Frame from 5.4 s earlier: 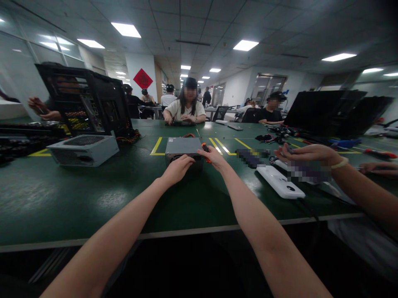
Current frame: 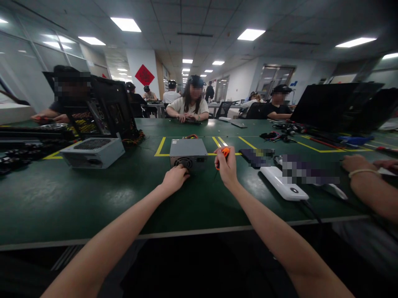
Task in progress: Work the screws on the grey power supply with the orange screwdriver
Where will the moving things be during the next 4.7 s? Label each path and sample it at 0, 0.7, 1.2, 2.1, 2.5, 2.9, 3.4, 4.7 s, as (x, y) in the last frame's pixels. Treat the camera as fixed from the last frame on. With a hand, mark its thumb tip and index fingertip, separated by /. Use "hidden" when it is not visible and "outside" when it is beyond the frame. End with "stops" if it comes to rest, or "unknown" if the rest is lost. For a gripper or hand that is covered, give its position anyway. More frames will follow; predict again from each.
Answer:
orange and black screwdriver: (225, 156) (218, 163) (211, 168) (197, 189) (193, 192) (190, 189) (197, 189) (198, 185)
left hand: (189, 176)/(188, 175) (193, 177)/(193, 175) (195, 177)/(195, 176) (190, 172)/(190, 167) (188, 165)/(192, 171) (188, 166)/(190, 170) (189, 166)/(193, 170) (189, 170)/(194, 172)

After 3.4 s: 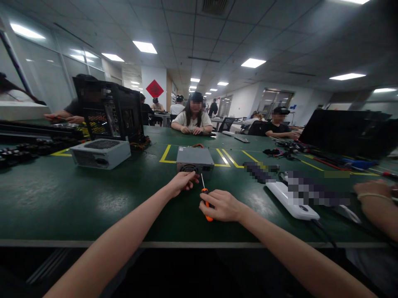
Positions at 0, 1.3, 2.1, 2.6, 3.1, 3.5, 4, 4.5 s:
orange and black screwdriver: (205, 195) (205, 192) (208, 192) (209, 180) (212, 178) (211, 178) (207, 178) (207, 176)
left hand: (196, 172)/(199, 178) (196, 177)/(200, 179) (195, 174)/(199, 173) (201, 170)/(204, 162) (202, 170)/(205, 163) (202, 171)/(204, 162) (204, 171)/(205, 168) (203, 171)/(204, 170)
right hand: (205, 207)/(203, 207) (204, 201)/(201, 198) (204, 201)/(203, 192) (210, 194)/(207, 189) (214, 189)/(211, 182) (215, 189)/(213, 184) (209, 188)/(208, 182) (206, 187)/(206, 182)

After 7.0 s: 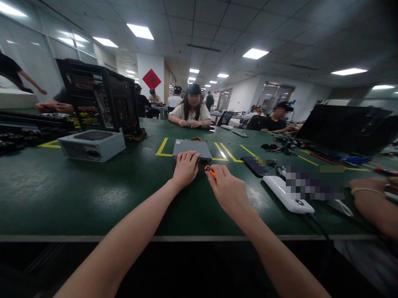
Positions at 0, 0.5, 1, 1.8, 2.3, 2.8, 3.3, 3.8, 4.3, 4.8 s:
right hand: (209, 176)/(209, 172) (209, 173)/(208, 167) (208, 176)/(206, 171) (207, 181)/(209, 175) (210, 180)/(210, 172) (207, 184)/(206, 174) (211, 174)/(213, 169) (210, 179)/(208, 172) (207, 184)/(202, 177) (207, 183)/(202, 175)

